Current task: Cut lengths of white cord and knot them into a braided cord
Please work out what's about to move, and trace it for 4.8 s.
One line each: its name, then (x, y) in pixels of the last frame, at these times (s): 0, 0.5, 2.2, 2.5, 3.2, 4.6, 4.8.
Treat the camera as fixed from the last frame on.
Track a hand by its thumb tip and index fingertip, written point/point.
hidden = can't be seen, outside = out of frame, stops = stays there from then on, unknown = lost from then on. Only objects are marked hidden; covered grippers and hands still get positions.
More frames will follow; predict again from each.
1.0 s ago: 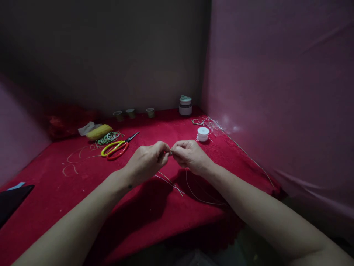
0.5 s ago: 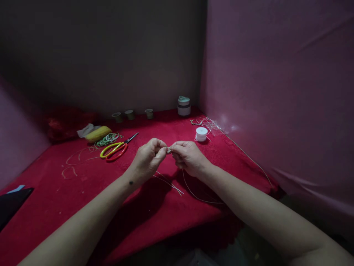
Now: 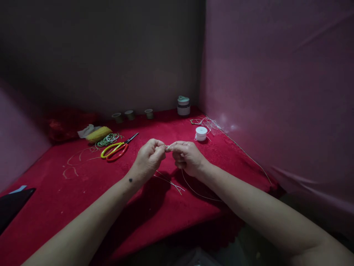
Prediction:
knotted white cord strands: (167, 149) (166, 146) (162, 159) (151, 161) (150, 164) stops
right hand: (170, 149)/(172, 150) (167, 146)/(169, 147) (163, 148)/(167, 151) (150, 149)/(151, 154) (149, 154)/(149, 158) stops

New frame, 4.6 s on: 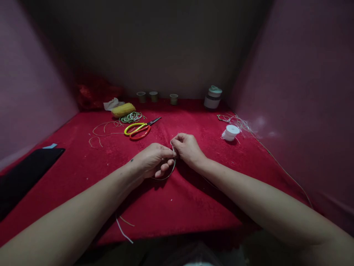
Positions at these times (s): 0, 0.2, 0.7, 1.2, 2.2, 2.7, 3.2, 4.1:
knotted white cord strands: (174, 151) (174, 151) (174, 151) (173, 149) (171, 148) (172, 148) (174, 150) (180, 166)
left hand: (178, 155)/(172, 163) (178, 157)/(171, 164) (179, 160)/(171, 167) (169, 161)/(164, 165) (163, 151)/(159, 156) (162, 151)/(158, 155) (162, 163)/(153, 170) (184, 259)/outside
right hand: (174, 141)/(173, 146) (174, 142)/(173, 147) (175, 144)/(174, 149) (179, 147)/(177, 151) (181, 149)/(179, 149) (185, 148)/(182, 147) (195, 167)/(196, 171) (217, 265)/(214, 259)

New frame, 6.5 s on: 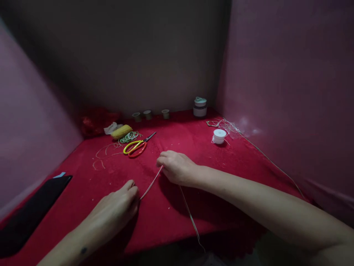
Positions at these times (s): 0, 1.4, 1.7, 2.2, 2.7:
knotted white cord strands: (161, 168) (168, 161) (169, 162) (167, 159) (167, 159)
yellow and red scissors: (139, 146) (112, 150) (124, 147) (145, 150) (144, 146)
left hand: (137, 198)/(135, 203) (113, 153)/(113, 159) (117, 160)/(117, 162) (140, 155)/(138, 160) (159, 159)/(161, 159)
right hand: (166, 167)/(161, 169) (137, 118)/(134, 117) (128, 120)/(126, 122) (173, 116)/(169, 116) (242, 118)/(236, 117)

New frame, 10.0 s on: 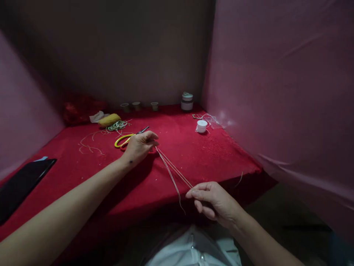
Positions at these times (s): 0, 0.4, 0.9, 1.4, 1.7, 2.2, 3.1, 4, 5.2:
thin off-white cord: (176, 169) (178, 175) (177, 174) (178, 175) (178, 175) (178, 173) (181, 173) (183, 168) (209, 152)
right hand: (192, 194)/(187, 198) (191, 201)/(189, 207) (190, 201)/(186, 205) (189, 208)/(185, 210) (190, 211)/(186, 213) (197, 213)/(191, 211) (172, 138)/(168, 144) (175, 140)/(174, 142) (213, 96)/(212, 101)

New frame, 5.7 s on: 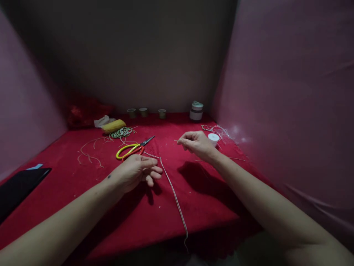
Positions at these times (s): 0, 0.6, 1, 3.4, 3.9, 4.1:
thin off-white cord: (213, 158) (218, 156) (217, 157) (237, 104) (298, 51) hidden
left hand: (160, 163)/(160, 164) (175, 146)/(175, 156) (175, 152)/(171, 158) unknown
right hand: (179, 141)/(179, 146) (178, 154)/(178, 160) (177, 155)/(176, 161) (253, 153)/(253, 153) outside/(338, 32) outside/(321, 65)

